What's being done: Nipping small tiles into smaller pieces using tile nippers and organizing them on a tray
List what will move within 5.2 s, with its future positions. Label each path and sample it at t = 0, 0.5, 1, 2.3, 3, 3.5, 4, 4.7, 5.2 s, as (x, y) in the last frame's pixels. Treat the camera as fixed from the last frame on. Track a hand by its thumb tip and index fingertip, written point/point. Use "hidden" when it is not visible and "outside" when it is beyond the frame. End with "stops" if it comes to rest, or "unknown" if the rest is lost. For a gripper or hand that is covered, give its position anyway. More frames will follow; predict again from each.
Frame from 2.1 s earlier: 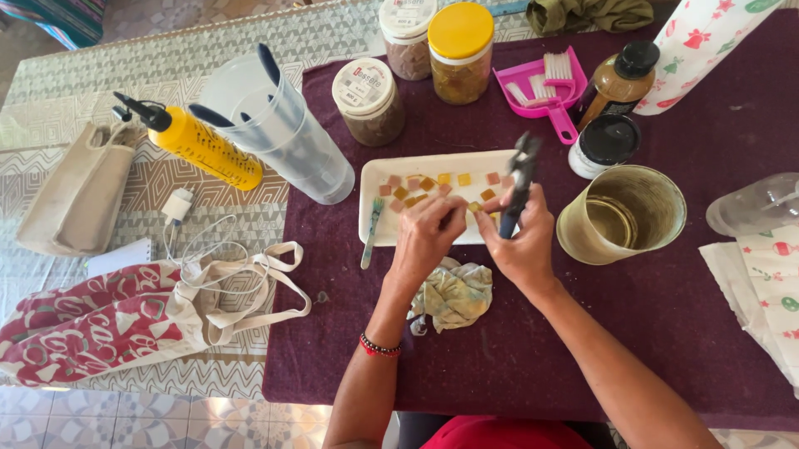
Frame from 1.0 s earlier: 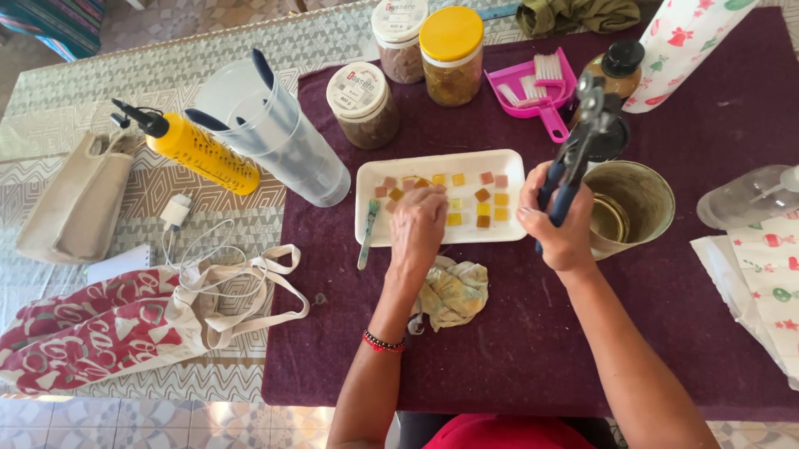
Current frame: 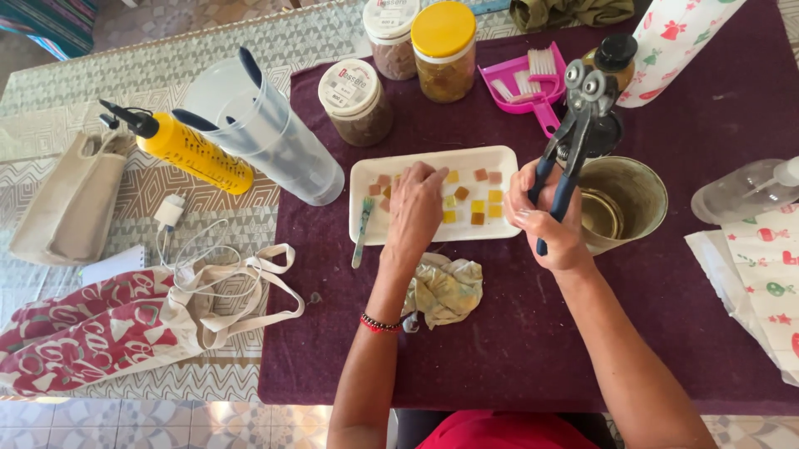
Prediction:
wheeled tile nippers with blue handles: (574, 141) (560, 140) (522, 148) (544, 147) (555, 144) (474, 211) (474, 219) stops
small amber tile: (461, 193) (466, 182) (433, 180) (475, 204) (478, 195) (412, 189) stops
left hand: (434, 192)/(446, 174) (463, 184)/(457, 177) (446, 188)/(422, 172) (468, 208)/(475, 216) (473, 203)/(470, 185) (424, 180)/(429, 181) stops
right hand: (516, 213)/(525, 186) (512, 215)/(519, 187) (487, 209)/(492, 190) (484, 202)/(501, 184) (482, 195)/(510, 186) (490, 246)/(474, 248) (488, 257)/(470, 256) stops

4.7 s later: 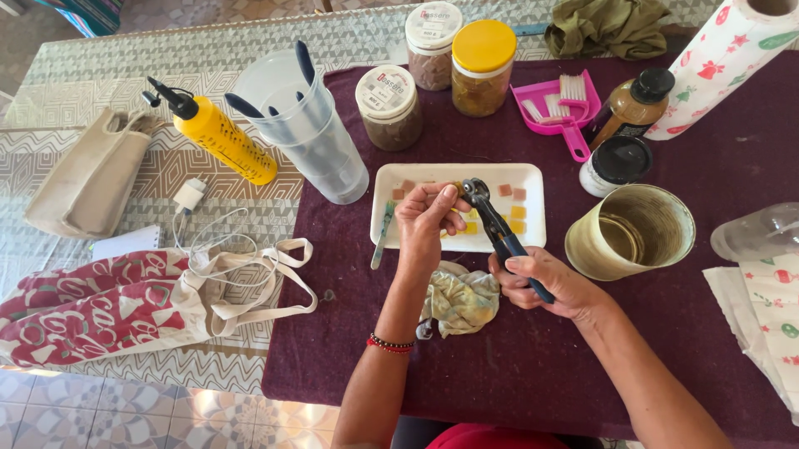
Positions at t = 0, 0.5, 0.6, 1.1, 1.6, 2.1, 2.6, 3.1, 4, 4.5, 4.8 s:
wheeled tile nippers with blue handles: (497, 229) (499, 229) (497, 230) (502, 228) (503, 228) (498, 229) (510, 221) stops
left hand: (451, 188)/(454, 185) (455, 190)/(457, 184) (454, 190)/(456, 184) (456, 190)/(458, 184) (456, 191)/(459, 185) (457, 192)/(459, 184) (463, 194)/(465, 185) stops
right hand: (505, 264)/(495, 271) (510, 266)/(489, 271) (508, 264)/(491, 272) (515, 262)/(492, 269) (518, 258)/(490, 267) (509, 261)/(486, 268) (526, 249)/(492, 258) (526, 247)/(491, 248) (525, 251)/(490, 253) stops

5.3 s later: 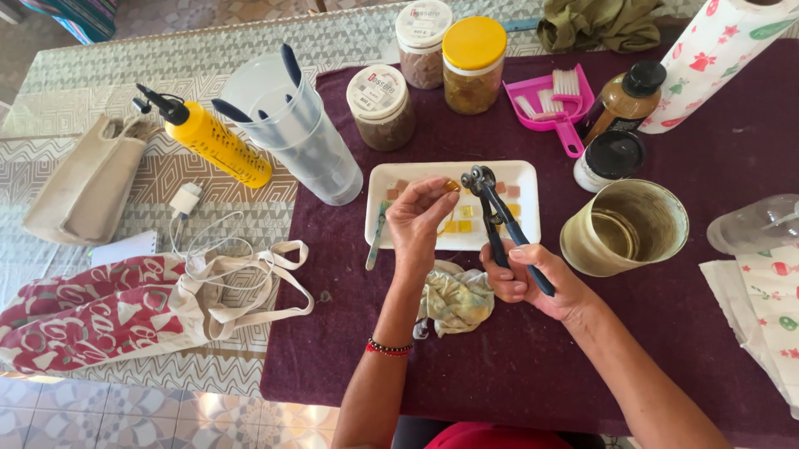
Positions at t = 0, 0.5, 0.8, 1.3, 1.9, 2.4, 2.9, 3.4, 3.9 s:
left hand: (459, 197)/(445, 181) (450, 192)/(444, 183) (453, 194)/(450, 181) (451, 195)/(450, 183) (448, 195)/(448, 182) (441, 191)/(440, 181) (447, 195)/(447, 184) stops
right hand: (512, 255)/(482, 254) (511, 258)/(483, 256) (507, 265)/(480, 263) (501, 259)/(476, 266) (502, 258)/(470, 264) (496, 264)/(469, 268) (506, 261)/(471, 266) (504, 259)/(473, 267) (512, 258)/(473, 266)

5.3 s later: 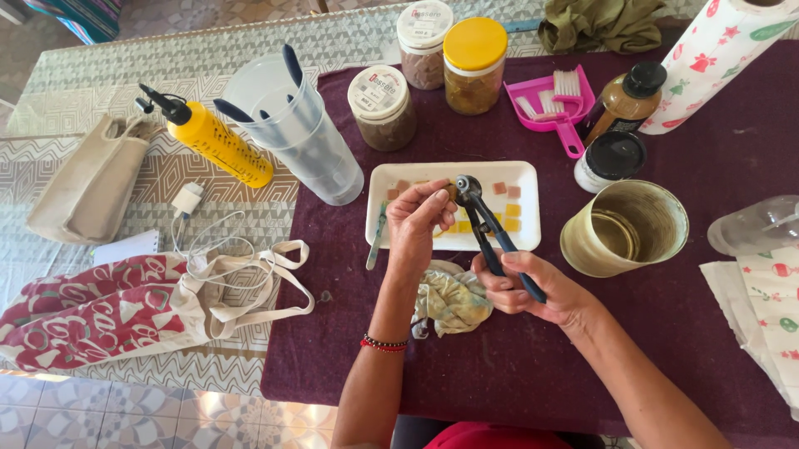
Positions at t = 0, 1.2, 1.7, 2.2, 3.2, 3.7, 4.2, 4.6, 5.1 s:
wheeled tile nippers with blue handles: (491, 228) (505, 216) (505, 217) (503, 217) (535, 212) (584, 240) (600, 241) (579, 239) (553, 235)
golden yellow square tile: hidden hidden hidden hidden (496, 217) (496, 217) (495, 216) (468, 193) (452, 187)
left hand: (444, 194)/(445, 180) (452, 193)/(444, 185) (441, 187)/(446, 181) (420, 178)/(442, 172) (461, 202)/(457, 192) (452, 208)/(446, 208) (495, 224)/(494, 217) (461, 195)/(467, 191) (440, 184)/(449, 179)
right hand: (505, 260)/(472, 268) (516, 253)/(482, 249) (516, 252)/(484, 250) (513, 253)/(483, 250) (556, 271)/(502, 255) (614, 307)/(551, 298) (633, 306)/(569, 307) (617, 305)/(553, 305) (596, 302)/(524, 291)

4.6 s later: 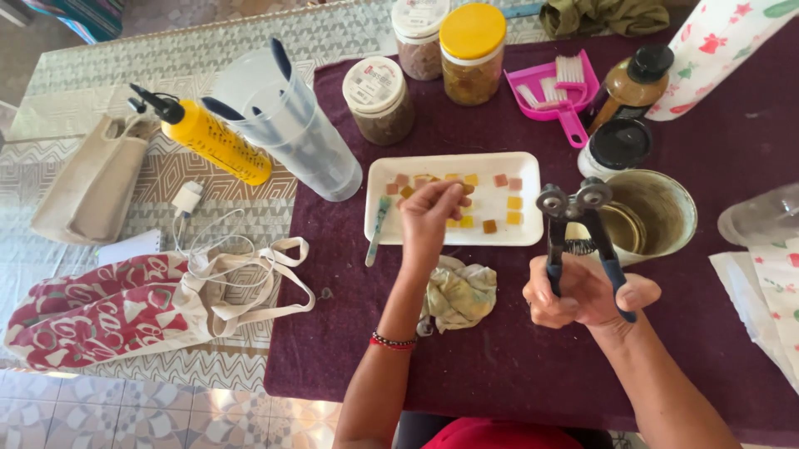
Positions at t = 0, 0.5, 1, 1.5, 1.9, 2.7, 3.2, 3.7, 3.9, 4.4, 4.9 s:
wheeled tile nippers with blue handles: (579, 237) (553, 232) (531, 218) (531, 217) (555, 241) (528, 235) (539, 202) (568, 202) (557, 201) (548, 200) (528, 205)
golden yellow square tile: (467, 188) (450, 182) (446, 183) (446, 182) (452, 186) hidden hidden hidden hidden hidden hidden
pink square tile: (501, 181) (501, 181) (501, 181) (501, 181) (501, 181) (488, 183) (479, 184) hidden hidden hidden hidden
pink square tile: (516, 183) (516, 183) (516, 183) (516, 183) (516, 183) (516, 183) (516, 183) (516, 183) (504, 180) (503, 174) (457, 201)
left hand: (460, 191)/(466, 187) (438, 180)/(447, 174) (453, 189)/(438, 162) (449, 185)/(445, 181) (454, 187)/(449, 182) (508, 184)/(505, 179) (473, 191)/(468, 163) (472, 189)/(473, 181) (507, 189)/(500, 181) (502, 170)/(497, 169) (469, 205)/(456, 180)
right hand: (619, 307)/(552, 305) (598, 302)/(523, 290) (575, 284)/(504, 272) (574, 282)/(504, 268) (604, 306)/(530, 304) (568, 299)/(500, 282) (550, 261)/(504, 236) (576, 276)/(521, 242) (572, 271)/(519, 241) (562, 263)/(510, 236) (539, 257)/(498, 236)

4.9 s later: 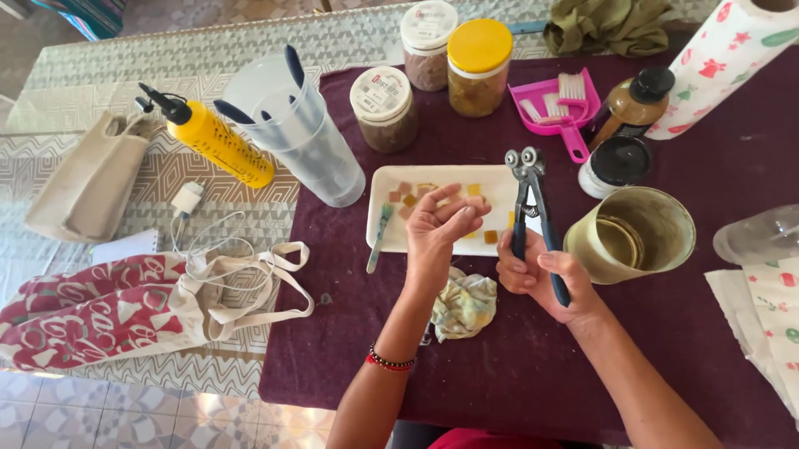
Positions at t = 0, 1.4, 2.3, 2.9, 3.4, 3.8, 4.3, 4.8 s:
wheeled tile nippers with blue handles: (532, 212) (508, 223) (493, 238) stops
pink square tile: (473, 203) (449, 190) stops
left hand: (473, 211)/(460, 186) (453, 200)/(447, 186) (442, 195)/(445, 188) (440, 195)/(444, 186) (443, 195)/(447, 185) stops
right hand: (542, 264)/(501, 243) (516, 268)/(485, 256) (514, 282)/(481, 271) (507, 273)/(476, 272) (515, 271)/(478, 269) (507, 271)/(478, 272) (513, 268)/(477, 271) (516, 263)/(480, 270)

